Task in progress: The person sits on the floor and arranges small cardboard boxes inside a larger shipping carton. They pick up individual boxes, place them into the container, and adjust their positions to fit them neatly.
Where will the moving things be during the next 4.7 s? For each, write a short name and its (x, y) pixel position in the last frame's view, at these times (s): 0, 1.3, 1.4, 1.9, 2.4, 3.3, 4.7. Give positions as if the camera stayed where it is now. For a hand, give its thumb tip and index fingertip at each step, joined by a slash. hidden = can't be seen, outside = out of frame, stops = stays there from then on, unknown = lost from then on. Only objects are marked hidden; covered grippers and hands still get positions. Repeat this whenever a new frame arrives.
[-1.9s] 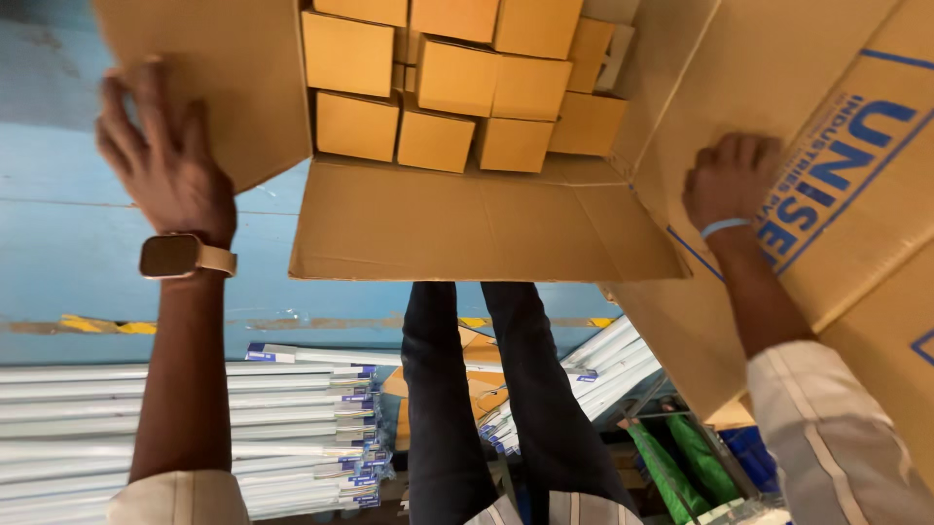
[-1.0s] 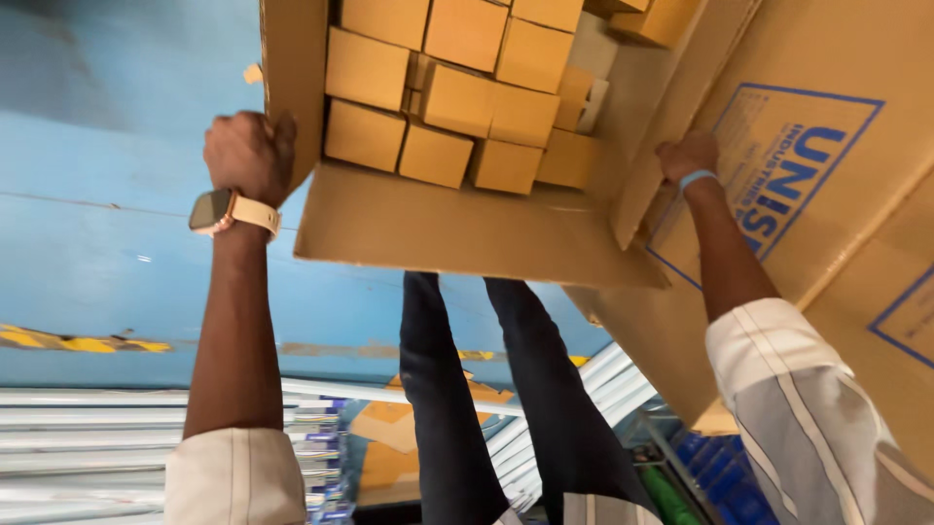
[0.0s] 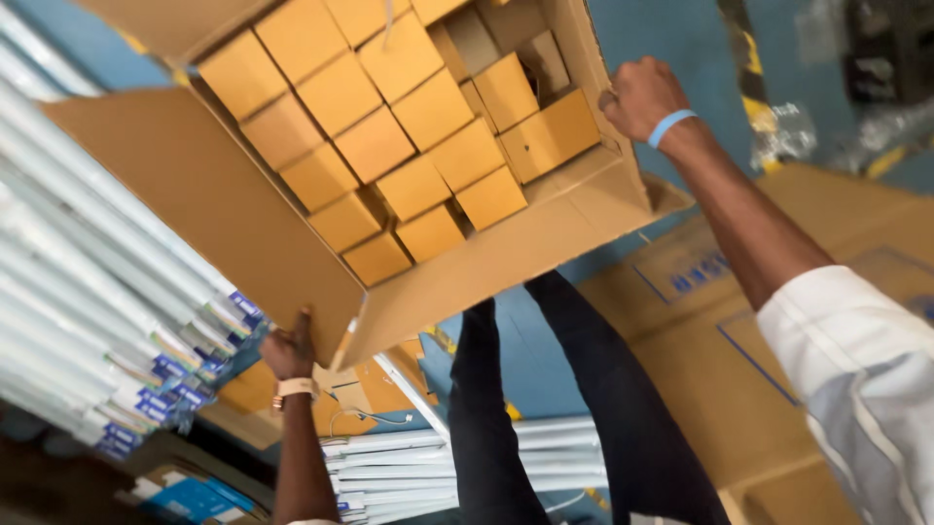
large open shipping carton: (409, 146) (375, 173) (375, 160) (378, 148) (378, 143) (382, 152) (373, 173)
small orange cardboard box: (506, 92) (467, 94) (467, 94) (467, 94) (468, 82) (473, 83) (453, 92)
small orange cardboard box: (438, 7) (378, 35) stops
small orange cardboard box: (467, 155) (436, 166) stops
small orange cardboard box: (490, 198) (466, 206) stops
small orange cardboard box: (433, 109) (383, 141) stops
small orange cardboard box: (400, 57) (345, 91) stops
small orange cardboard box: (365, 13) (310, 55) stops
small orange cardboard box: (339, 93) (296, 135) stops
left hand: (307, 310)/(300, 338) (387, 319)/(323, 313) (392, 312)/(323, 297) (357, 304)/(328, 287) (356, 311)/(333, 300) (362, 315)/(341, 304) (388, 224)/(360, 193)
right hand: (605, 99)/(625, 102) (584, 198)/(590, 113) (573, 184)/(596, 111) (571, 167)/(587, 120) (457, 95)/(481, 45) (446, 96)/(454, 36) (450, 91)/(455, 76)

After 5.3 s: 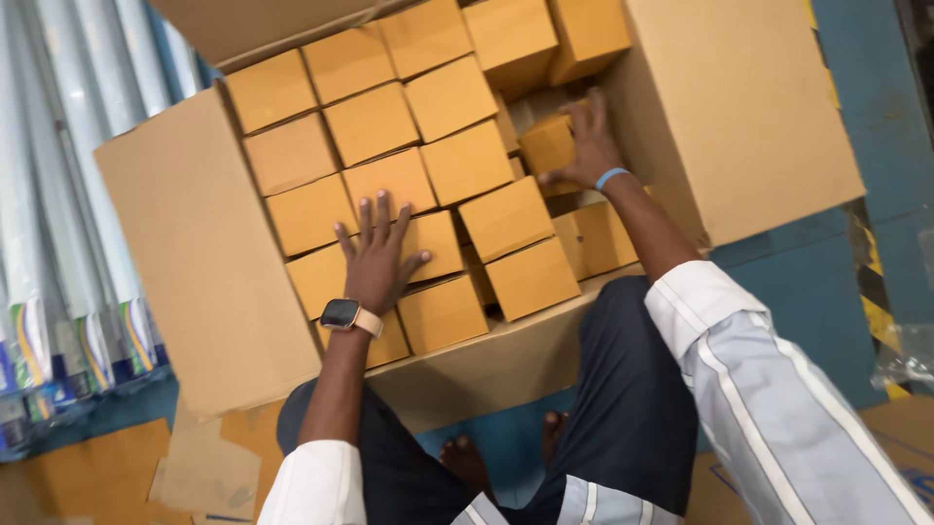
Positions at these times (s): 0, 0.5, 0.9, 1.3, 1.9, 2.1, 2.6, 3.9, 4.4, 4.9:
small orange cardboard box: (552, 152) (471, 165) (404, 203) (411, 205) (407, 206) (406, 206) (423, 222) (597, 166) (610, 160) (610, 160)
small orange cardboard box: (590, 32) (590, 32) (590, 32) (590, 32) (590, 32) (590, 32) (590, 32) (590, 32) (567, 38) (588, 171)
left hand: (430, 254)/(405, 202) (350, 210)/(323, 170) (400, 210)/(377, 180) (417, 259)/(390, 217) (425, 254)/(407, 221) (428, 252)/(404, 208) (430, 258)/(381, 179) (458, 279)/(417, 206) stops
right hand: (542, 180)/(562, 109) (489, 212)/(461, 116) (452, 210)/(457, 134) (449, 220)/(440, 142) (469, 221)/(465, 201) (467, 215)/(460, 200) (455, 258)/(450, 217) (572, 156)/(602, 147) (572, 77)/(589, 33) (582, 210)/(560, 139)

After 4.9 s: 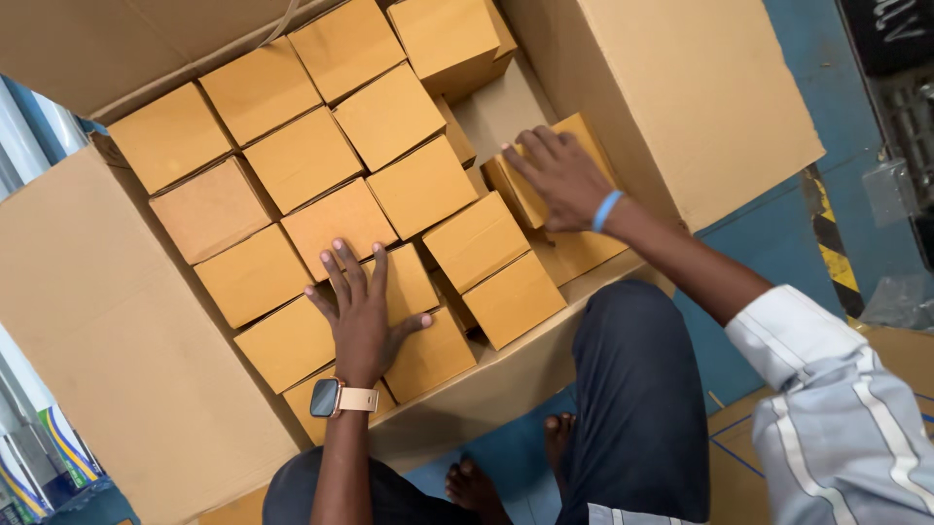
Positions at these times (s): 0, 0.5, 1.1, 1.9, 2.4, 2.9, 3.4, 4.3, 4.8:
small orange cardboard box: (552, 175) (519, 182) stops
small orange cardboard box: (445, 32) (435, 28) (493, 103) (485, 114) stops
small orange cardboard box: hidden hidden (455, 32) (456, 38) (467, 13) (356, 189) (174, 298) (214, 272) (249, 254)
small orange cardboard box: (474, 241) (474, 241) (474, 241) (474, 241) (474, 241) (474, 241) (471, 238) (537, 71) (549, 71)
left hand: (434, 319)/(376, 247) (436, 317)/(376, 246) (435, 319)/(376, 247) (434, 317)/(375, 244) (437, 314)/(376, 242) (274, 299)/(281, 234) (145, 369)/(156, 319) (175, 324)/(205, 280) (232, 299)/(207, 280)
right hand: (551, 215)/(516, 143) (469, 76)/outside (471, 123)/(494, 40) (471, 7)/(494, 21) (476, 12)/outside (398, 152)/(388, 132) (421, 268)/(467, 171) (543, 110)/(460, 55) (527, 120)/(478, 75)

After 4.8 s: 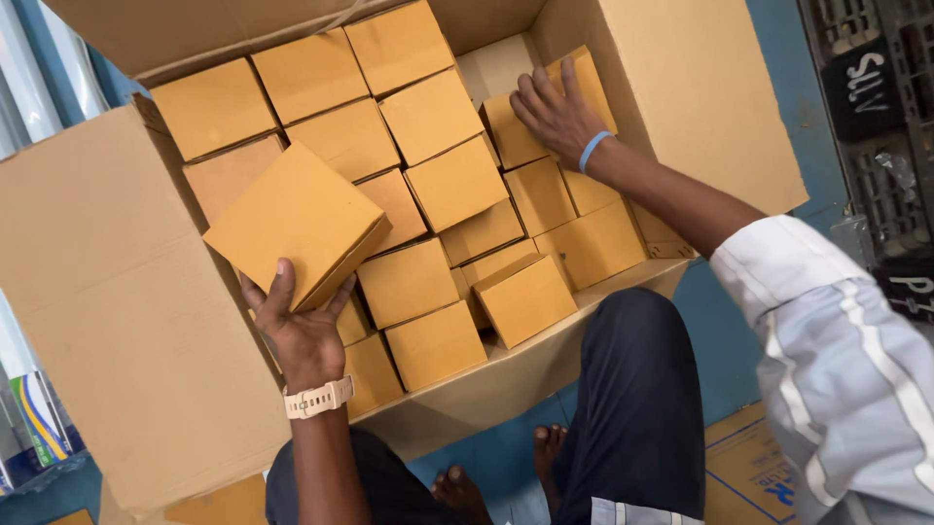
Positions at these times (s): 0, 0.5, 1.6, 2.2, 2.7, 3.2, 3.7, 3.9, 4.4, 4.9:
small orange cardboard box: (298, 226) (301, 224) (325, 227) (345, 238) (354, 246) (364, 225) (351, 220) (363, 224) (362, 232) (359, 234)
small orange cardboard box: (578, 96) (560, 117) stops
left hand: (284, 266)/(246, 249) (296, 266)/(252, 248) (262, 271)/(262, 233) (322, 286)/(296, 250) (335, 276)/(307, 252) (358, 266)/(316, 226) (273, 236)/(311, 246) (383, 263)/(377, 257) (302, 260)/(287, 223) (335, 253)/(301, 217)
right hand: (553, 138)/(517, 90) (568, 151)/(530, 79) (364, 293)/(309, 185) (340, 298)/(278, 271) (321, 266)/(262, 219) (357, 129)/(304, 84) (346, 85)/(362, 80) (352, 159)/(361, 126) (383, 275)/(361, 246) (387, 297)/(377, 233)

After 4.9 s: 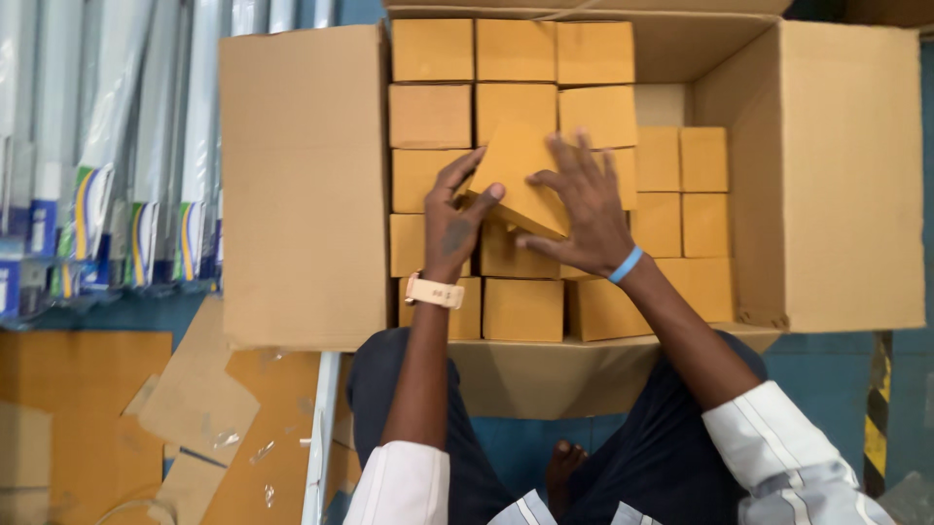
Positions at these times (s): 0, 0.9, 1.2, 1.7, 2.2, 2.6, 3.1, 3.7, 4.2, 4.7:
small orange cardboard box: (606, 311) (606, 311) (616, 288) (721, 289) (750, 283) stops
small orange cardboard box: (620, 175) (620, 175) (620, 175) (620, 175) (620, 175) (607, 195) (725, 213) (746, 212) stops
small orange cardboard box: (597, 115) (597, 115) (597, 115) (597, 115) (597, 115) (597, 115) (597, 115) (597, 115) (605, 137) (712, 73)
left hand: (501, 186)/(481, 149) (483, 194)/(459, 150) (480, 194)/(462, 151) (481, 193)/(468, 156) (484, 192)/(469, 151) (567, 238)/(539, 169) (572, 243)/(535, 165) (554, 237)/(535, 166) stops
right hand: (524, 238)/(541, 182) (578, 239)/(631, 187) (594, 317)/(655, 241) (756, 320)/(705, 256) (603, 229)/(626, 179) (590, 231)/(615, 177) (697, 227)/(754, 186) (602, 164)/(587, 114) (599, 182)/(599, 111) (681, 105)/(740, 43)

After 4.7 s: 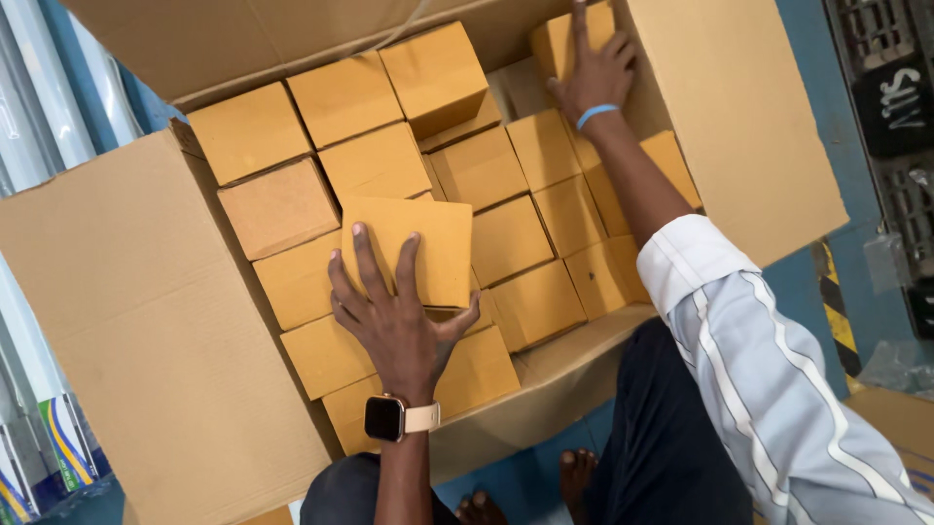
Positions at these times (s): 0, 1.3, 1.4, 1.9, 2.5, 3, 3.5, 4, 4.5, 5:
small orange cardboard box: (407, 252) (412, 254) (412, 253) (412, 252) (326, 267) (199, 311) (238, 282) (244, 280) (246, 281) (253, 277)
small orange cardboard box: (574, 44) (571, 64) stops
small orange cardboard box: (433, 71) (538, 49) (524, 47) (520, 69) (519, 96) stops
small orange cardboard box: (375, 165) (375, 165) (375, 165) (375, 165) (375, 165) (364, 181) (504, 87) (609, 118) (602, 118) (593, 121)
left hand: (472, 293)/(413, 240) (474, 294)/(414, 240) (473, 294)/(413, 239) (475, 291)/(416, 237) (391, 299)/(321, 277) (212, 324)/(150, 338) (290, 288)/(219, 297) (304, 290)/(232, 292) (315, 287)/(242, 288) (317, 285)/(251, 285)
right hand: (557, 80)/outside (516, 77)/outside (504, 92)/(558, 1) (498, 99)/(539, 34) (355, 151)/(362, 84) (334, 221)/(394, 130) (526, 141)/(548, 43) (600, 149)/(595, 42) (577, 107)/(642, 42) (622, 89)/(640, 80)

